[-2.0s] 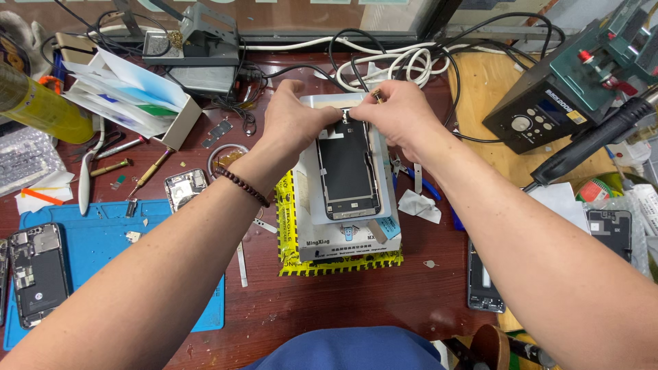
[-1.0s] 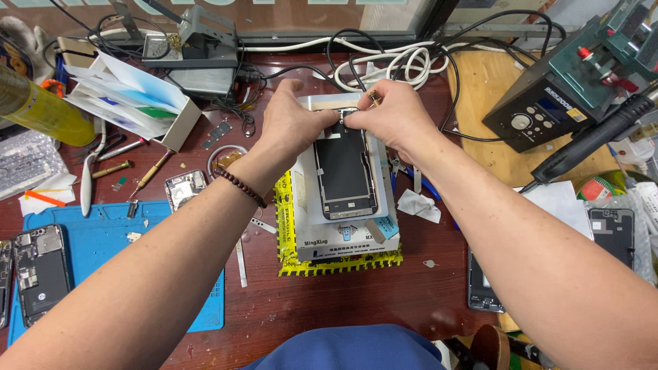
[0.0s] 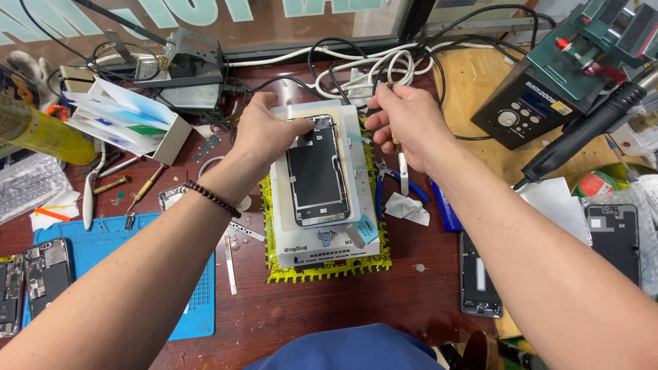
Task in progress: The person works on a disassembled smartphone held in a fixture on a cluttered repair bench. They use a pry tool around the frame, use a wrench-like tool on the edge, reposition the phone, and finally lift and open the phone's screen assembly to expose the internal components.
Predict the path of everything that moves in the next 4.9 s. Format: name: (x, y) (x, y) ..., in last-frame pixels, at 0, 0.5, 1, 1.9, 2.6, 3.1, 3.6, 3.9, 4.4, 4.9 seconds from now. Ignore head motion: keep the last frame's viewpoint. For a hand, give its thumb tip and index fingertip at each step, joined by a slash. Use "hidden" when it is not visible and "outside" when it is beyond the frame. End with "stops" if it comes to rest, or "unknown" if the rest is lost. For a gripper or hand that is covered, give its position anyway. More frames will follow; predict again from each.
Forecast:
brass precision screwdriver: (391, 128) (387, 97) (375, 102) (396, 93) (377, 100) (374, 97) (376, 99) (379, 97) (348, 78) (308, 89)
left hand: (309, 127)/(273, 99) (311, 125)/(277, 101) (313, 125)/(280, 103) (315, 125)/(281, 102) (313, 126)/(277, 102) (314, 125)/(278, 101) (314, 124)/(278, 101) (312, 125)/(276, 102) (295, 130)/(269, 107) (294, 128)/(269, 111)
right hand: (381, 89)/(373, 109) (376, 102)/(371, 117) (359, 112)/(361, 116) (394, 68)/(387, 76) (381, 83)/(379, 88) (378, 82)/(374, 88) (380, 83)/(377, 89) (386, 78)/(382, 85) (349, 64)/(352, 56) (306, 84)/(308, 46)

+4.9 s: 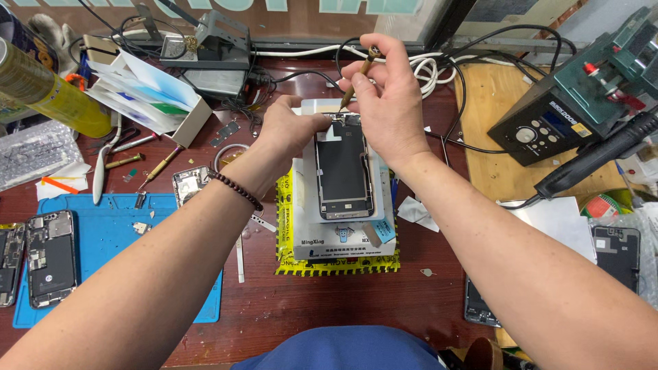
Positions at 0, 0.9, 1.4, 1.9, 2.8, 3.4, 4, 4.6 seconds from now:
brass precision screwdriver: (356, 83) (335, 83) (327, 95) (319, 95) (338, 93) (400, 88) (347, 106) (380, 115)
left hand: (329, 122)/(303, 102) (327, 122)/(301, 101) (327, 122)/(303, 104) (321, 129)/(317, 113) (324, 128)/(323, 118) (317, 130)/(315, 124) (328, 144)/(322, 131) (302, 112)/(300, 102)
right hand: (354, 78)/(362, 42) (337, 83)/(343, 54) (329, 92)/(336, 76) (328, 90)/(322, 78) (345, 89)/(334, 70) (402, 61)/(403, 34) (346, 121)/(335, 81) (361, 132)/(357, 103)

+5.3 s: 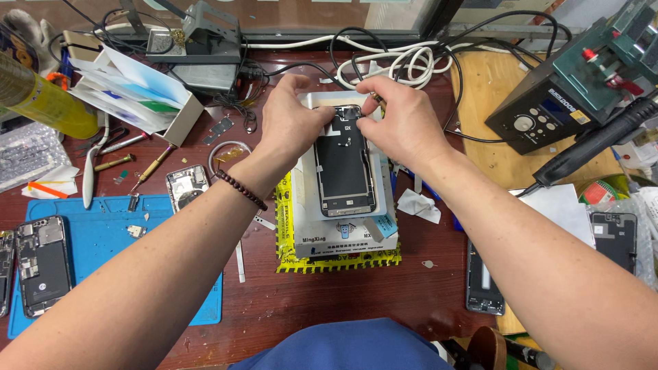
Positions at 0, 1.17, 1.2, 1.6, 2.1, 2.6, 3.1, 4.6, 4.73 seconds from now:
brass precision screwdriver: (379, 102) (435, 163) (438, 166) (440, 169) stops
flat metal pry tool: (417, 183) (417, 183) (417, 183) (417, 183) (465, 151) (523, 90) (466, 74) (455, 86) (444, 86)
left hand: (329, 111)/(304, 83) (284, 96)/(278, 84) (278, 98)/(274, 87) (250, 119)/(248, 116) (303, 112)/(299, 109) (333, 118)/(328, 105) (336, 116)/(331, 106) (329, 116)/(331, 109) (330, 117)/(332, 110)
right hand: (362, 121)/(360, 89) (424, 145)/(427, 143) (425, 148)/(429, 146) (425, 157)/(435, 141) (431, 139)/(435, 144) (421, 81)/(414, 84) (408, 85)/(406, 87) (395, 94)/(393, 92) (390, 94)/(389, 91)

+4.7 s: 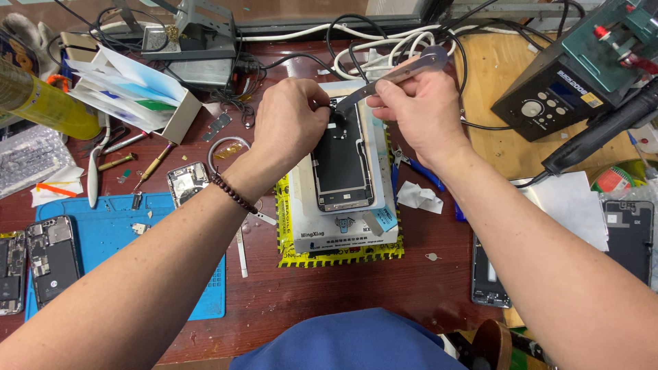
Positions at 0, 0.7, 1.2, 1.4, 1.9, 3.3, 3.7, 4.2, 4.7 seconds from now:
flat metal pry tool: (394, 77) (431, 58) (428, 63) (445, 58) (407, 42) (443, 57) (407, 97) (387, 95) (388, 95)
small black earpiece speaker with flex cable: (342, 107) (340, 124) (340, 106) (346, 96) (368, 58) (405, 57) (373, 85) (348, 74) (348, 73)
left hand: (322, 110)/(324, 103) (324, 113)/(332, 103) (324, 112)/(327, 106) (328, 105)/(328, 99) (337, 87)/(335, 46) (280, 69)/(280, 67) (291, 88)/(291, 82) (326, 61)/(332, 68) (319, 58)/(332, 69)
right hand: (383, 83)/(381, 81) (436, 49)/(426, 45) (437, 55)/(425, 52) (435, 49)/(425, 37) (368, 72)/(374, 61) (400, 66)/(407, 61) (382, 86)/(388, 88) (362, 77)/(365, 83) (363, 76)/(366, 82)

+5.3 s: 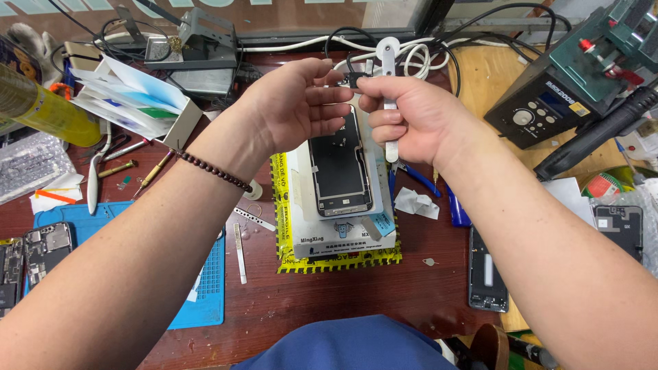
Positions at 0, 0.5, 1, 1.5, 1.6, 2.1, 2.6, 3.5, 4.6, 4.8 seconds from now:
flat metal pry tool: (390, 100) (388, 64) (393, 101) (388, 104) (387, 103) (387, 104) (386, 99) (389, 59) (397, 76) (390, 85)
small black earpiece speaker with flex cable: (355, 78) (358, 67) (357, 73) (350, 78) (348, 80) (349, 87) (347, 85) (342, 63) (358, 86) (351, 101)
left hand: (327, 64)/(340, 78) (335, 79)/(339, 78) (317, 60)/(330, 72) (331, 67)/(337, 74) (331, 69)/(336, 76) (316, 56)/(323, 66) (288, 72)/(298, 64) (312, 43)/(323, 43) (319, 94)/(320, 56) (299, 85)/(289, 80)
right hand: (367, 84)/(368, 89) (362, 78)/(361, 66) (371, 76)/(373, 83) (363, 83)/(363, 88) (362, 84)/(363, 89) (361, 90)/(365, 92) (357, 88)/(361, 91) (350, 75)/(354, 69) (367, 82)/(370, 84) (361, 96)/(368, 97)

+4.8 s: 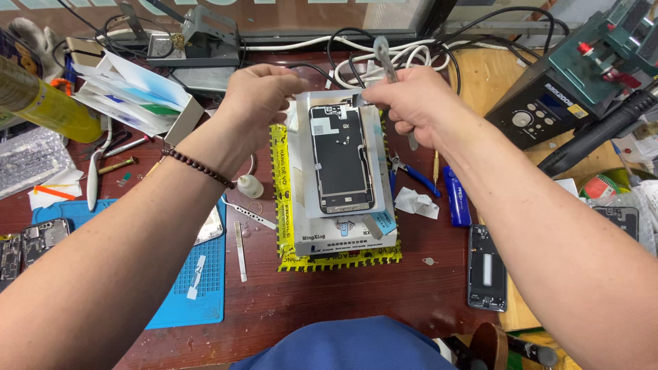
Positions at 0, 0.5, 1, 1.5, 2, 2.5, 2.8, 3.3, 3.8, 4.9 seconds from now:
flat metal pry tool: (395, 84) (375, 91) (383, 92) (381, 92) (376, 90) (378, 89) (378, 88) (375, 85) (374, 85) (365, 86)
small black earpiece speaker with flex cable: (356, 100) (342, 109) (346, 105) (344, 107) (343, 109) (346, 110) (346, 109) (346, 111) (341, 110) (337, 110)
left hand: (304, 83)/(294, 78) (320, 104)/(309, 87) (320, 102)/(306, 84) (324, 104)/(310, 83) (324, 104)/(310, 82) (333, 109)/(311, 79) (335, 109)/(313, 80) (336, 110)/(313, 81) (334, 110)/(314, 81) (329, 111)/(311, 83)
right hand: (366, 94)/(373, 96) (350, 102)/(362, 101) (356, 96)/(366, 96) (355, 97)/(367, 97) (354, 101)/(364, 100) (354, 102)/(365, 99) (354, 102)/(364, 100) (350, 100)/(360, 101) (345, 110)/(361, 98) (343, 109)/(359, 99)

